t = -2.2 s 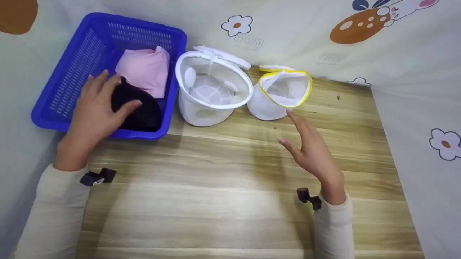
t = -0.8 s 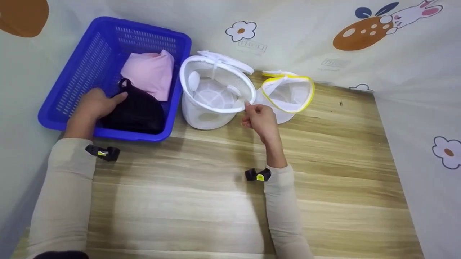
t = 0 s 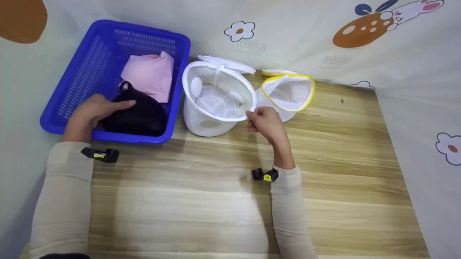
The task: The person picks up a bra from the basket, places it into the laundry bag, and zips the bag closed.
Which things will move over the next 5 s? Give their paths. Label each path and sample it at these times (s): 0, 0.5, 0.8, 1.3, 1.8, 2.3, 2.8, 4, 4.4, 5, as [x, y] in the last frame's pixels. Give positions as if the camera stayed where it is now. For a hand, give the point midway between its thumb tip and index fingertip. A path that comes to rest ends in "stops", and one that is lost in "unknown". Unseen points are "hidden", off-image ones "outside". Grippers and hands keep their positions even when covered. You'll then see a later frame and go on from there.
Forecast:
black bra: [138, 114] [138, 112] [138, 113] [137, 112] [138, 109] [134, 99] [131, 94] [153, 64] [176, 64] [209, 70]
white mesh laundry bag with round lid: [217, 100] [220, 104] [221, 105] [223, 108] [225, 109] [225, 109] [224, 109] [224, 109] stops
left hand: [121, 108] [120, 107] [121, 107] [124, 108] [125, 103] [113, 90] [108, 83] [142, 62] [164, 62] [200, 69]
right hand: [246, 118] [250, 123] [252, 125] [253, 127] stops

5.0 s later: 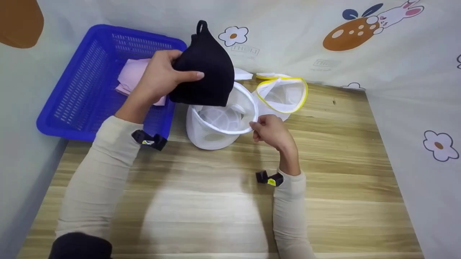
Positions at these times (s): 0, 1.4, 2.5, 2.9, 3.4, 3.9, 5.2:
black bra: [205, 73] [230, 103] [231, 113] [230, 116] [229, 115] [226, 114] [229, 116]
left hand: [196, 72] [223, 105] [220, 118] [217, 121] [216, 112] [208, 102] [195, 78]

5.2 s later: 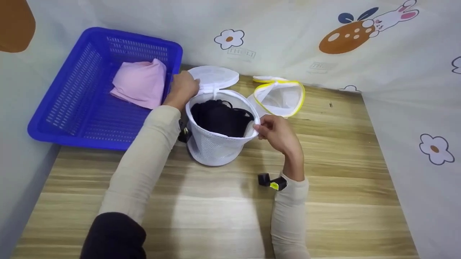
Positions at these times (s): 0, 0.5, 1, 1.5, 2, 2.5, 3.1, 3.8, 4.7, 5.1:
left hand: [190, 82] [192, 82] [192, 90] [200, 84] [200, 77] [201, 75] [204, 71] [202, 69] [203, 77] [206, 83]

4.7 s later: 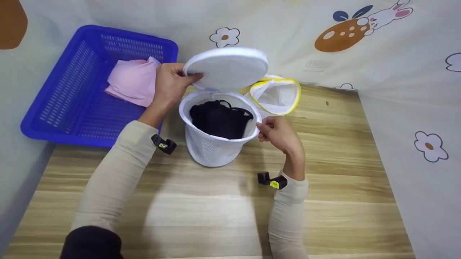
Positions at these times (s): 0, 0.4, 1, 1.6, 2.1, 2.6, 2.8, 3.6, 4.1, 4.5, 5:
white mesh laundry bag with round lid: [218, 127] [218, 127] [219, 128] [219, 129] [219, 130] [220, 131] [220, 131] [228, 130] [224, 136] [221, 141] [222, 141]
left hand: [198, 75] [200, 81] [200, 93] [198, 101] [197, 108] [196, 114] [199, 113] [201, 101] [209, 105] [209, 114] [210, 114]
right hand: [255, 131] [256, 130] [256, 129] [255, 128] [250, 130] [251, 134] [252, 133] [260, 134] [254, 143] [249, 146] [253, 143]

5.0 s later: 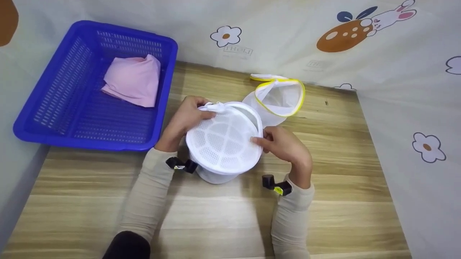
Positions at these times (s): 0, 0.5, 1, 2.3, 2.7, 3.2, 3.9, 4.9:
right hand: [255, 145] [251, 113] [223, 103] [228, 107] [233, 110] [238, 113] [240, 115] [246, 115]

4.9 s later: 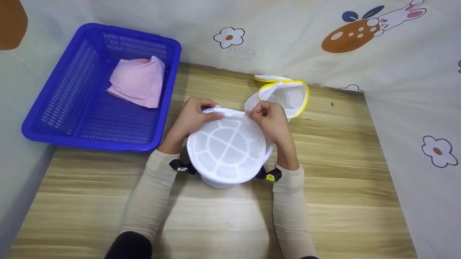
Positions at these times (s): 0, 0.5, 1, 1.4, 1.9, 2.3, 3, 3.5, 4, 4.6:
left hand: [219, 115] [219, 115] [216, 113] [215, 113] [215, 113] [215, 112] [211, 105] [221, 115] [221, 117] [219, 113]
right hand: [248, 117] [249, 117] [252, 116] [256, 117] [258, 117] [260, 117] [257, 114] [254, 114] [251, 114] [256, 113]

